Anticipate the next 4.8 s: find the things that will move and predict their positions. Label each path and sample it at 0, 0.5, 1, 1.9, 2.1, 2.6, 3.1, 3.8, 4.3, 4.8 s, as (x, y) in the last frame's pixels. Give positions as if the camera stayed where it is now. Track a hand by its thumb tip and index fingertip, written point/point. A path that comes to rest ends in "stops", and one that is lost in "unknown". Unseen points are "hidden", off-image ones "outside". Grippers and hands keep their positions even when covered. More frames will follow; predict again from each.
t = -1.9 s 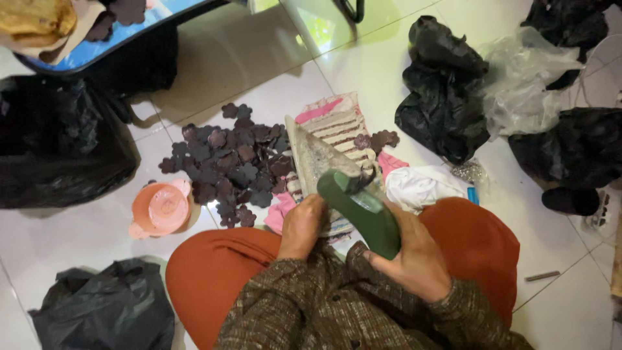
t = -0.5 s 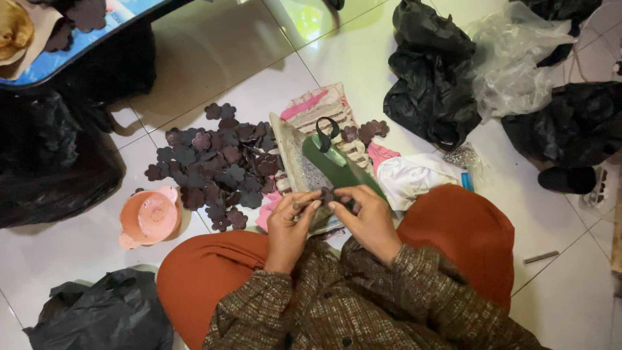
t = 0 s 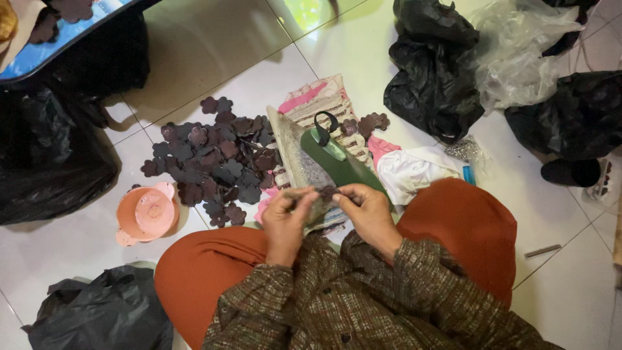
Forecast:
thin metal punch: (298, 199) (221, 199) (204, 188) (223, 183) (230, 181) (272, 178) (292, 182) (293, 184) (307, 192) (321, 195)
brown leather flower cutout: (328, 193) (346, 185) hidden hidden hidden hidden hidden hidden hidden hidden
brown leather flower cutout: hidden hidden hidden (312, 181) (322, 189) (315, 198) (315, 198) (315, 198) (315, 198) hidden
left hand: (308, 194)/(309, 190) (227, 197)/(219, 188) (197, 191)/(200, 179) (219, 183)/(218, 173) (225, 182)/(222, 172) (276, 183)/(275, 173) (300, 185)/(303, 179) (298, 187)/(302, 180) (310, 196)/(315, 186) (315, 208)/(324, 191)
right hand: (337, 199)/(336, 196) (362, 188)/(356, 190) (332, 151)/(330, 141) (315, 179)/(311, 172) (330, 187)/(323, 182) (326, 186)/(317, 172) (373, 189)/(373, 169) (366, 188)/(366, 171) (365, 190)/(366, 171) (341, 213)/(358, 156)

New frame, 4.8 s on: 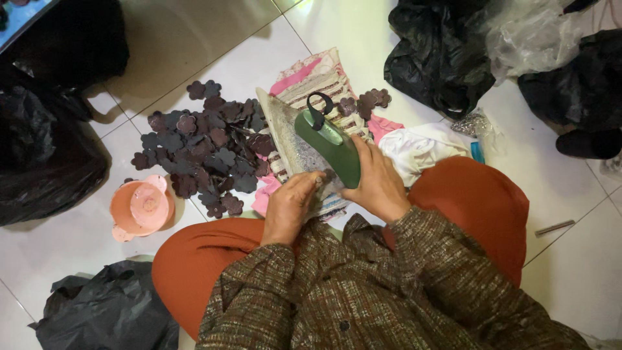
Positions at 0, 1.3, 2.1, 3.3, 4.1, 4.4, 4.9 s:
green shoe last: (331, 148) (481, 198) (458, 224) (339, 145) stops
thin metal punch: (320, 178) hidden hidden (302, 189) (209, 177) (287, 178) (310, 183)
brown leather flower cutout: hidden hidden hidden (326, 180) (350, 158) (337, 173) (319, 183)
left hand: (314, 192)/(322, 174) (313, 187)/(323, 171) (317, 184)/(320, 173) (313, 186)/(312, 179) (212, 172)/(209, 164) (295, 179)/(295, 173) (316, 187)/(319, 177)
right hand: (341, 195)/(358, 135) (393, 243)/(398, 220) (384, 232)/(410, 183) (333, 182)/(333, 180) (362, 161)/(358, 162) (348, 173)/(345, 172) (327, 187)/(329, 179)

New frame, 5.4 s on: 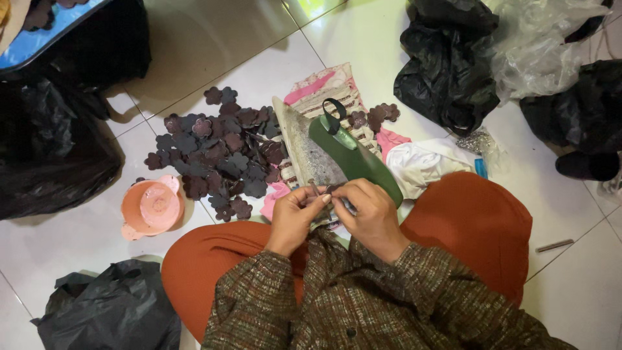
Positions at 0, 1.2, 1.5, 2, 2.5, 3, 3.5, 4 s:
right hand: (336, 200)/(339, 192) (343, 199)/(348, 196) (349, 192)/(349, 187) (342, 199)/(341, 191) (345, 192)/(344, 184) (343, 197)/(338, 186) stops

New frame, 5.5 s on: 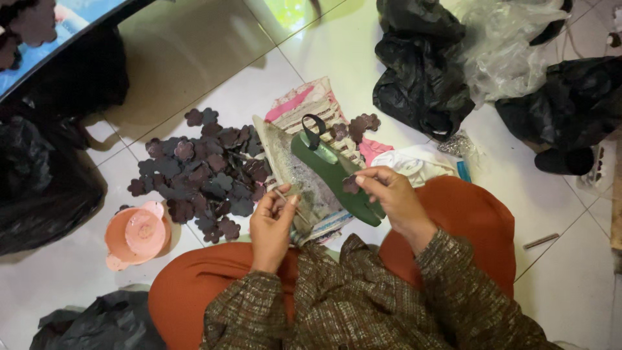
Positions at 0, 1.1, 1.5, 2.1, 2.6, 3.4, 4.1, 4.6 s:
thin metal punch: (291, 205) (140, 222) (145, 227) (146, 225) (133, 228) (230, 193) (281, 195) (283, 197)
left hand: (293, 200)/(289, 188) (145, 216)/(137, 215) (150, 220)/(144, 218) (149, 223)/(143, 219) (124, 225)/(128, 220) (225, 194)/(222, 183) (285, 192)/(286, 186) (288, 197)/(289, 191)
right hand: (362, 179)/(358, 176) (376, 145)/(379, 134) (375, 148)/(377, 134) (360, 147)/(358, 130) (266, 171)/(259, 165) (320, 199)/(321, 190) (349, 185)/(363, 152) (335, 196)/(350, 158)

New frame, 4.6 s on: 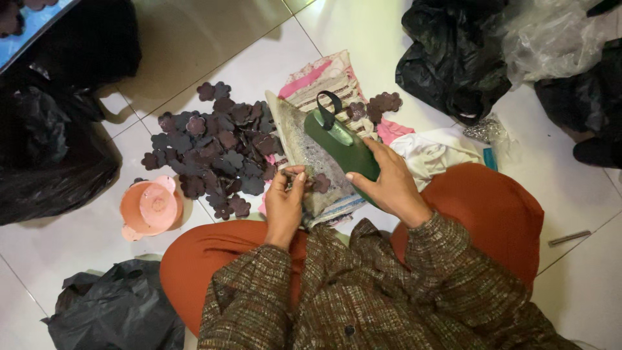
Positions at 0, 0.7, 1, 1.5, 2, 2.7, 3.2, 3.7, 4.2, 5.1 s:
green shoe last: (345, 150) (344, 149) (345, 149) (345, 149) (345, 149) (357, 197) (402, 220) (518, 269) (343, 147) (343, 160)
thin metal punch: (296, 176) (295, 176) (296, 177) (311, 178) (323, 180) hidden hidden hidden (314, 172) (270, 177)
brown leather flower cutout: (320, 183) (320, 183) (320, 183) (320, 183) hidden hidden hidden hidden hidden (340, 177)
left hand: (302, 175)/(303, 170) (302, 177)/(304, 171) (302, 176)/(304, 170) (317, 184)/(319, 173) (324, 188)/(330, 174) (320, 187)/(325, 177) (324, 184)/(328, 173) (326, 184)/(331, 171) (319, 175)/(320, 168) (279, 177)/(278, 171)
right hand: (350, 177)/(368, 138) (349, 177)/(367, 138) (349, 177)/(367, 138) (349, 178)/(367, 138) (354, 190)/(376, 135) (366, 235)/(389, 183) (388, 249)/(397, 184) (388, 254)/(417, 183) (350, 184)/(376, 138) (349, 178)/(347, 179)

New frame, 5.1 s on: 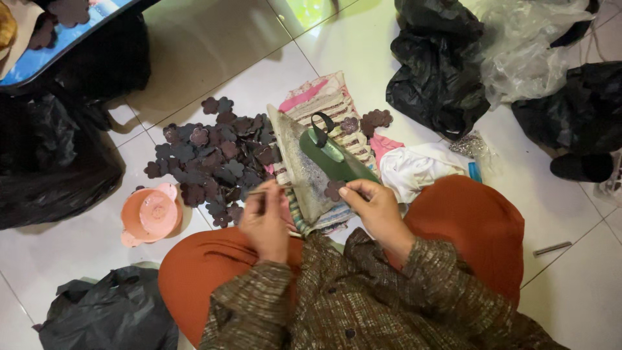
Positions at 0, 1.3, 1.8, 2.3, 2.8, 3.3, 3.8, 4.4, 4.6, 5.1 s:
green shoe last: (337, 162) (337, 162) (337, 162) (337, 162) (338, 172) (333, 164) (333, 164) (333, 164) (335, 164) (471, 218)
thin metal punch: (268, 190) (189, 191) (191, 188) (220, 180) (290, 178) (289, 181) (291, 182) (310, 186) (316, 188) hidden
brown leather flower cutout: hidden hidden (283, 188) (317, 190) (315, 191) (315, 191) (315, 191) (315, 191) hidden hidden
left hand: (277, 189)/(277, 184) (187, 190)/(186, 181) (186, 187)/(187, 178) (221, 177)/(218, 167) (300, 179)/(299, 170) (300, 182)/(300, 175) (301, 185)/(301, 177) (312, 190)/(314, 183) (317, 192)/(320, 185) (316, 193)/(319, 181)
right hand: (344, 192)/(342, 192) (261, 190)/(261, 184) (292, 191)/(289, 184) (322, 189)/(324, 180) (355, 192)/(365, 169) (338, 201)/(357, 153) (337, 202)/(357, 155) (338, 207)/(359, 155) (343, 205)/(362, 154) (381, 255)/(383, 235)

